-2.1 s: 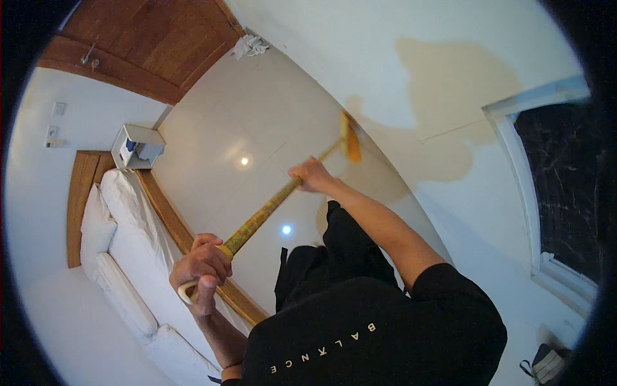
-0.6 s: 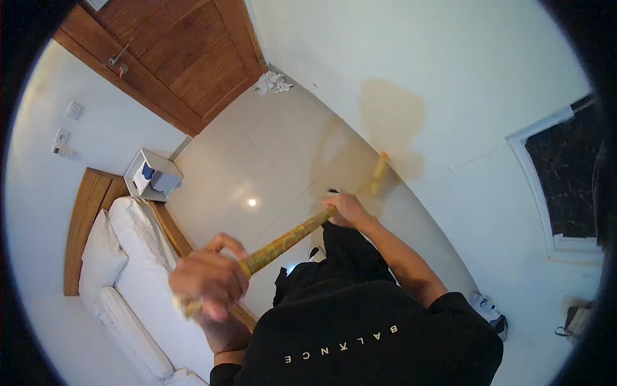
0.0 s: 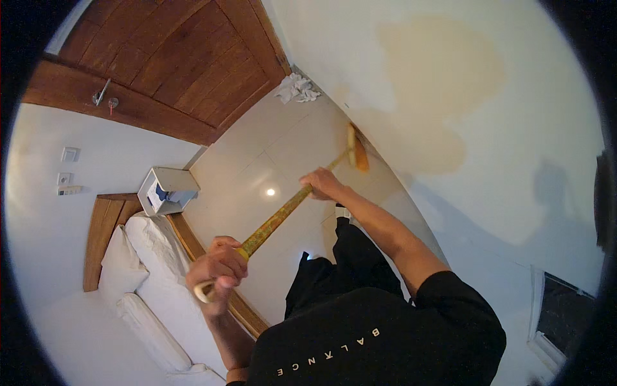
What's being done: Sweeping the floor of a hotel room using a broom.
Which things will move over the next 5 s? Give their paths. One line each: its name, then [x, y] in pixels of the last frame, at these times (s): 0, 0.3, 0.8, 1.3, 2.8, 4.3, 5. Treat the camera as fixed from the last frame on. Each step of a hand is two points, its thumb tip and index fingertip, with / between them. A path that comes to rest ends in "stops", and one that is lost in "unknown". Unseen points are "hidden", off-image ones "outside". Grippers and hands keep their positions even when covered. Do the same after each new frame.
yellow broom: [301, 195] [260, 171] [231, 171] [203, 178] [200, 114] [196, 149] [170, 188]
left hand: [230, 284]/[234, 284] [150, 298]/[162, 288] [142, 212]/[147, 214] [90, 199]/[106, 207] [100, 172]/[112, 179] [96, 219]/[110, 220] [88, 275]/[100, 271]
right hand: [307, 191]/[309, 187] [277, 173]/[276, 169] [266, 175]/[268, 170] [247, 188]/[250, 184] [233, 129]/[229, 126] [242, 159]/[238, 155] [208, 193]/[209, 188]

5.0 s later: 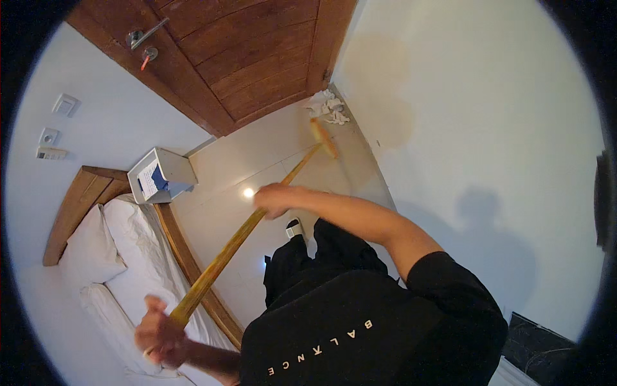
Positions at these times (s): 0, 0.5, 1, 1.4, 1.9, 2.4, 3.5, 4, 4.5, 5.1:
yellow broom: [256, 216] [256, 230] [247, 249] [280, 211] [280, 215] [321, 248] [346, 359] [362, 355] [339, 375] [349, 329]
left hand: [156, 364]/[163, 343] [190, 319]/[197, 317] [173, 353]/[184, 354] [227, 294]/[231, 296] [219, 278]/[226, 282] [234, 272]/[234, 265] outside/[329, 383] outside outside outside
right hand: [268, 216]/[268, 210] [273, 230]/[272, 227] [265, 247]/[263, 244] [299, 203]/[297, 200] [297, 211]/[296, 207] [321, 243]/[324, 238] [332, 343]/[335, 340] [337, 312]/[340, 311] [324, 350]/[328, 346] [327, 282]/[332, 283]

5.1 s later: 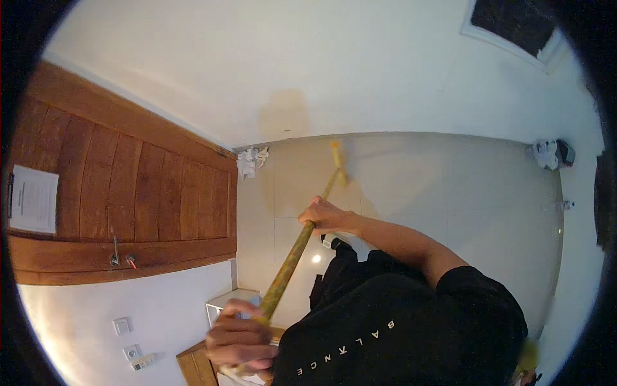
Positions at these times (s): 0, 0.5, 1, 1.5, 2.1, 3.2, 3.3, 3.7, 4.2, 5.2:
yellow broom: [307, 231] [325, 209] [239, 181] [258, 199] [283, 225] [401, 297] [400, 298] [447, 287] [457, 218] [537, 228]
left hand: [271, 368]/[270, 352] [262, 238]/[265, 241] [202, 228]/[203, 233] [190, 239]/[197, 243] [204, 256]/[206, 255] [381, 336]/[379, 331] [391, 363]/[386, 358] outside [509, 299]/[502, 293] unknown
right hand: [311, 229]/[314, 225] [348, 210]/[350, 205] [258, 191]/[257, 188] [289, 206]/[287, 203] [319, 227]/[321, 221] [397, 286]/[400, 281] [386, 282]/[390, 277] [414, 268]/[418, 264] [413, 212]/[417, 210] [491, 233]/[491, 227]

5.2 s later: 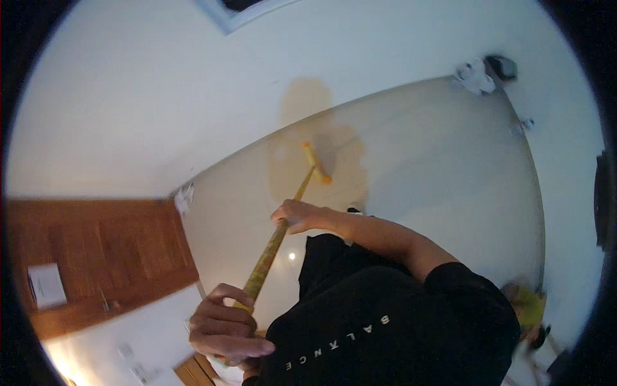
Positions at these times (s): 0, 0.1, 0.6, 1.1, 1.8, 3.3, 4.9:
yellow broom: [280, 231] [286, 246] [374, 291] [474, 273] [523, 166] [513, 82] [443, 105]
left hand: [258, 352]/[266, 349] outside [378, 378]/[377, 376] outside [586, 224]/[579, 236] [543, 68]/[542, 67] [511, 106]/[511, 118]
right hand: [284, 232]/[284, 225] [294, 242]/[292, 233] [371, 264]/[372, 260] [440, 265]/[442, 257] [480, 177]/[481, 174] [496, 107]/[491, 103] [428, 133]/[425, 129]

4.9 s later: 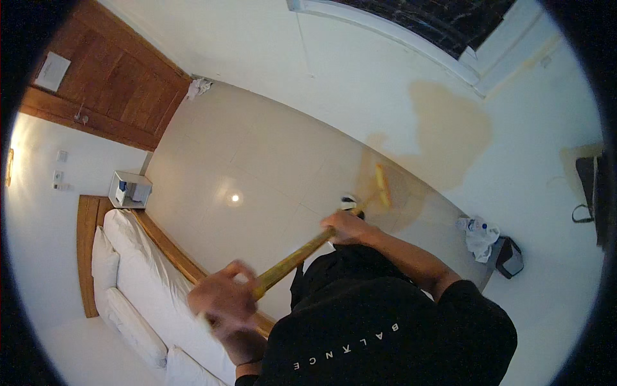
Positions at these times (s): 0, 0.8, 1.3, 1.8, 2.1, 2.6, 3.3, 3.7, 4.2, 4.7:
yellow broom: [323, 236] [209, 114] [166, 123] [143, 118] [134, 114] [133, 90] [113, 84] [120, 95] [124, 65] [93, 50]
left hand: [247, 318]/[248, 320] [168, 126]/[166, 121] [110, 120]/[113, 122] [78, 132]/[82, 136] [98, 116]/[100, 117] [94, 89]/[95, 92] [93, 83]/[94, 84] [85, 86]/[86, 87] [84, 53]/[88, 50] [112, 34]/[123, 19]
right hand: [329, 236]/[330, 230] [226, 130]/[227, 126] [207, 151]/[208, 148] [158, 125]/[159, 121] [169, 133]/[171, 131] [143, 96]/[143, 93] [137, 93]/[141, 90] [134, 103]/[137, 101] [135, 72]/[139, 72] [168, 49]/[174, 53]

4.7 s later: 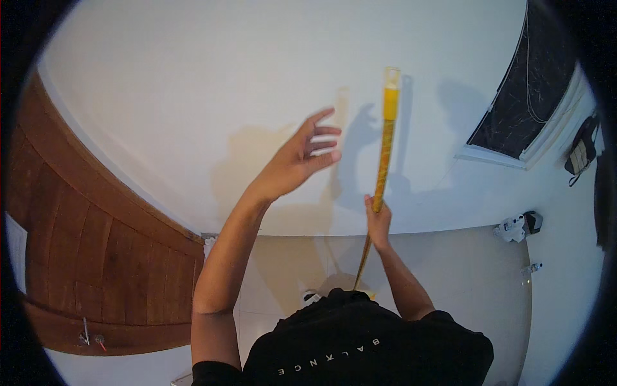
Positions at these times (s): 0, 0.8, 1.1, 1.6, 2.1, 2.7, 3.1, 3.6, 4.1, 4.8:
yellow broom: [379, 193] [372, 187] [374, 187] [352, 218] stops
wooden door: [92, 251] [92, 251] [92, 251] [60, 289] [57, 290] [49, 315] hidden hidden hidden hidden
left hand: [341, 153]/[335, 116] [213, 282]/[211, 267] [161, 313]/[151, 303] [98, 337]/[83, 324] [95, 324]/[91, 320] [119, 337]/[107, 331] unknown
right hand: [367, 199]/[368, 204] [378, 180]/[388, 175] [378, 171]/[390, 167] [378, 230]/[388, 222] [365, 270]/[366, 260] [243, 303]/[235, 295] [139, 374]/[111, 356] [140, 375]/[110, 351] [135, 375]/[105, 351] [124, 373]/[99, 351]

